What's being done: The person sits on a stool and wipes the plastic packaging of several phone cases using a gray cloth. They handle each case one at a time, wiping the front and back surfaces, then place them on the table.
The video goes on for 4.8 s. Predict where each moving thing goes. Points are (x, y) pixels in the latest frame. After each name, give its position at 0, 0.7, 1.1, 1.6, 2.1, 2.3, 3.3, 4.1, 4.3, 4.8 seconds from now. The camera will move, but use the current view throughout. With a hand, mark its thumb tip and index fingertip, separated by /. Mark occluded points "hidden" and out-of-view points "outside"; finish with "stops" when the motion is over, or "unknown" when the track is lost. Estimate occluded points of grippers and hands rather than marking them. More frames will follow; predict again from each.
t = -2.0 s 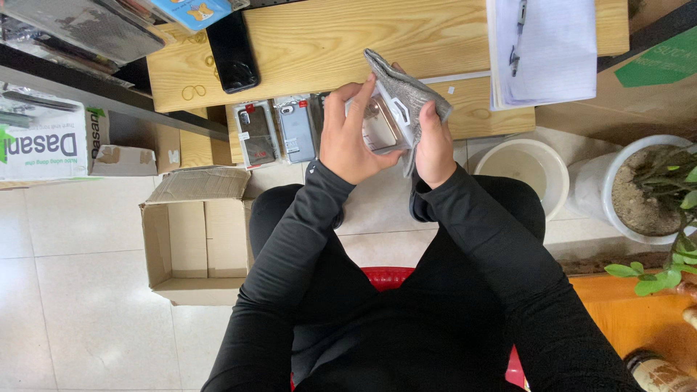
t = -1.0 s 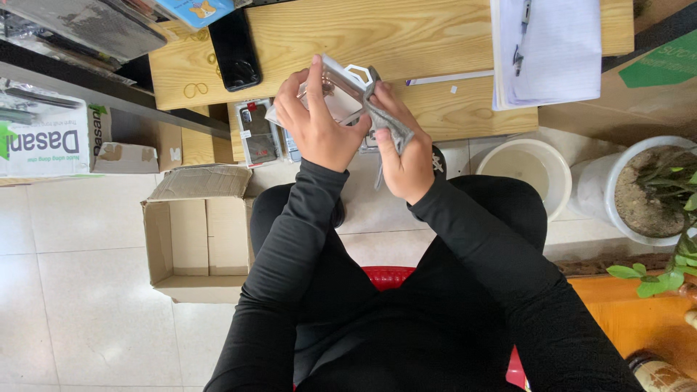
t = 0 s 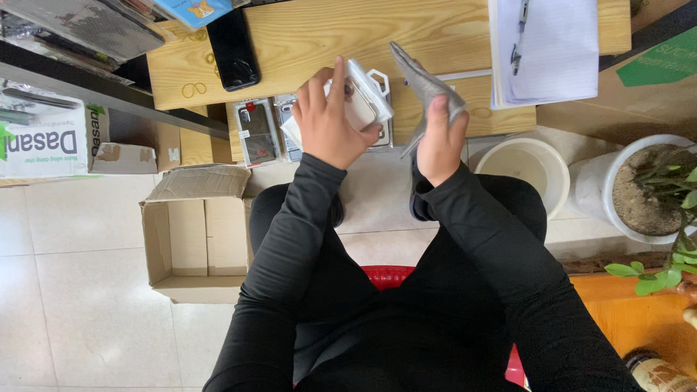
gray cloth: (425, 93) (386, 95) (376, 99) (419, 100) (433, 118) (445, 113) (441, 123) (413, 136) (408, 137) (413, 99)
clear IRIS phone case package with red writing: (343, 107) (337, 121) (326, 108) (350, 110) (372, 161) (373, 162) (378, 168) (364, 135) (367, 144) (375, 144)
white plastic hang tab: (378, 82) hidden hidden (373, 78) (388, 102) (396, 114) (406, 116) (393, 92) (390, 86) (382, 72)
left hand: (376, 129)/(339, 65) (386, 141)/(372, 80) (385, 123)/(332, 64) (373, 135)/(335, 63) (365, 173)/(374, 78) (358, 158)/(379, 76) (359, 142)/(376, 76) (371, 134)/(340, 61) (380, 139)/(350, 66) (357, 112)/(365, 73)
right hand: (444, 103)/(434, 92) (377, 113)/(372, 87) (371, 125)/(365, 105) (468, 84)/(461, 85) (475, 103)/(410, 88) (492, 89)/(424, 79) (460, 82)/(404, 95) (415, 143)/(384, 116) (425, 149)/(387, 127) (418, 134)/(405, 80)

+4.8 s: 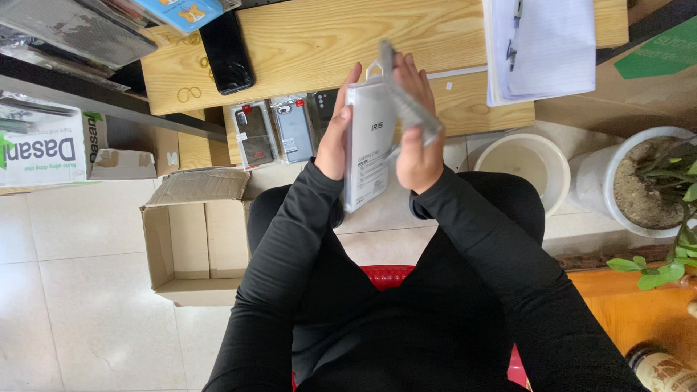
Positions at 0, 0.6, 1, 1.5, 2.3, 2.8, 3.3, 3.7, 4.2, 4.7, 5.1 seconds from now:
gray cloth: (405, 98) (331, 161) (362, 142) (352, 164) (364, 140) (434, 54) (432, 56) (433, 50) stops
clear IRIS phone case package with red writing: (370, 144) (307, 104) (262, 96) (290, 92) (250, 92) (296, 97) (320, 107) (344, 119) (347, 144) (354, 153) (367, 151)
white plastic hang tab: (375, 71) (277, 34) (210, 56) (214, 59) (171, 75) (245, 38) (292, 35) (335, 40) (364, 70) (377, 83) (383, 87)
left hand: (350, 112)/(359, 72) (255, 80)/(280, 59) (204, 97)/(230, 65) (244, 116)/(245, 67) (218, 123)/(187, 91) (246, 88)/(265, 58) (274, 79)/(320, 63) (305, 76)/(340, 70) (322, 81)/(370, 83) (332, 108)/(384, 79) (349, 122)/(387, 89)
right hand: (411, 133)/(397, 78) (320, 205)/(297, 172) (372, 137)/(355, 112) (370, 140)/(366, 136) (397, 117)/(374, 117) (447, 58)/(445, 56) (460, 68)/(459, 66) (394, 82)/(399, 46) (384, 99)/(379, 82) (403, 84)/(398, 82) (409, 81)/(408, 87)

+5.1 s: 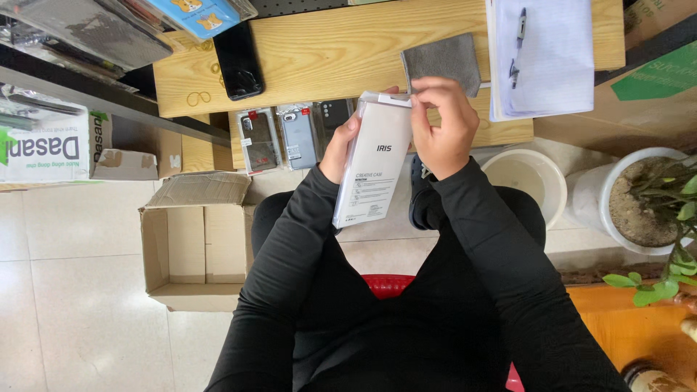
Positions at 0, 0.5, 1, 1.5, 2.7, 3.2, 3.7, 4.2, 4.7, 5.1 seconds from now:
clear IRIS phone case package with red writing: (375, 160) (372, 162) (357, 146) (360, 147) (356, 143) (361, 146) (368, 159) stops
white plastic hang tab: (394, 99) (383, 96) (432, 91) (430, 95) (393, 94) (385, 116) (395, 103) (392, 101) (399, 99) (399, 100)
left hand: (359, 131)/(397, 101) (365, 127)/(394, 97) (336, 108)/(359, 77) (333, 107)/(366, 83) (325, 104)/(359, 80) (341, 105)/(371, 85) (367, 127)/(388, 98) (380, 135)/(396, 105) (374, 132)/(405, 121) (371, 131)/(399, 107)
right hand: (419, 95)/(418, 100) (405, 105)/(400, 107) (427, 106)/(426, 104) (423, 117)/(425, 106) (404, 113)/(396, 102) (386, 123)/(383, 115) (403, 106)/(393, 102) (406, 105)/(398, 108) (402, 107)/(410, 111) (407, 111)/(405, 114)

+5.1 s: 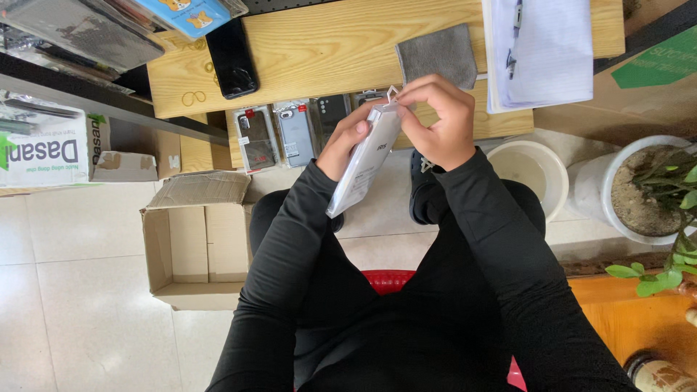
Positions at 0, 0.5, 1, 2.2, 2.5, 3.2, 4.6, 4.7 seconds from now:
gray cloth: (437, 58) (437, 58) (437, 58) (437, 58) (437, 58) (435, 60) (335, 163) (328, 175)
clear IRIS phone case package with red writing: (365, 159) (369, 154) (358, 154) (373, 156) (372, 156) (329, 145) (329, 125) (314, 117)
white plastic hang tab: (392, 94) (385, 84) (380, 83) (391, 86) (391, 85) (332, 60) (320, 46) (294, 40)
left hand: (364, 127)/(393, 101) (352, 119)/(385, 94) (347, 115)/(380, 112) (360, 115)/(387, 115) (354, 114)/(391, 119) (293, 104)/(353, 87) (286, 96)/(334, 79) (265, 86)/(325, 61)
right hand: (400, 105)/(398, 108) (392, 106)/(387, 109) (384, 107)/(387, 89) (389, 112)/(380, 92) (399, 104)/(398, 85) (449, 85)/(448, 88) (323, 216)/(297, 175) (333, 231)/(292, 192)

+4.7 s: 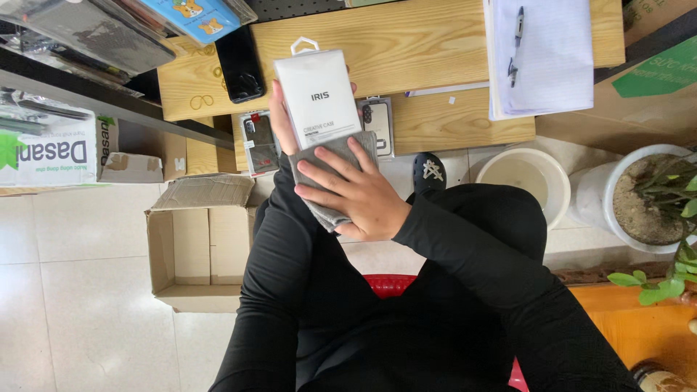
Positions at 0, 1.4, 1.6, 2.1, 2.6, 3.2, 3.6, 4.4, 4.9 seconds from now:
gray cloth: (333, 176) (388, 129) (414, 116) (453, 83) (467, 73) (470, 72) (505, 49) (440, 100) (395, 120)
clear IRIS phone case package with red writing: (323, 118) (348, 76) (343, 66) (357, 64) (366, 78) stops
clear package with black-rimmed phone case: (377, 126) (377, 126) (377, 126) (377, 126) (377, 126) (374, 130) (416, 175) (348, 187) (378, 180)
white plastic hang tab: (304, 46) (348, 31) (343, 17) (352, 13) (355, 16) (358, 21) stops
left hand: (274, 89)/(333, 67) (349, 103)/(340, 82) (358, 96)/(335, 72) (365, 120)/(345, 73) (391, 151)/(379, 171) (383, 155)/(381, 156) (410, 194)/(403, 189) (347, 135)/(389, 125) (374, 119)/(405, 113)
right hand: (336, 233)/(297, 193) (409, 113)/(408, 107) (434, 102)/(433, 99) (484, 73)/(480, 73) (531, 51)/(494, 38) (536, 45)/(500, 34) (548, 42)/(529, 28) (465, 106)/(448, 95) (378, 178)/(364, 126)

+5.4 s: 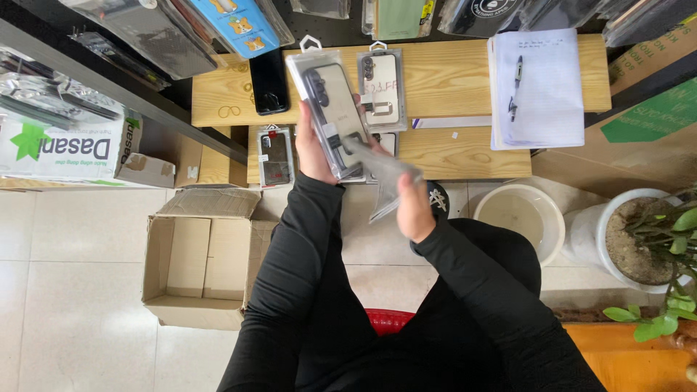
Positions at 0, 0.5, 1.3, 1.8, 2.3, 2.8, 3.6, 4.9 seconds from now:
gray cloth: (383, 174) (418, 124) (377, 191) (410, 125) (375, 169) (362, 188) (422, 146) (409, 160)
clear package with black-rimmed phone case: (331, 113) (407, 180) (341, 125) (405, 182) (380, 144) (323, 127) (379, 142) (356, 132)
left hand: (303, 107)/(340, 88) (401, 151)/(418, 146) (297, 114)/(341, 99) (391, 147)/(416, 153) (335, 131)/(380, 127) (279, 118)/(318, 97) (340, 128)/(344, 107) (315, 133)/(316, 104)
right hand: (405, 179)/(372, 159) (400, 168)/(416, 110) (386, 211)/(353, 185) (402, 165)/(396, 115) (356, 211)/(343, 173) (370, 217)/(342, 191) (427, 171)/(408, 121) (406, 164)/(399, 140)

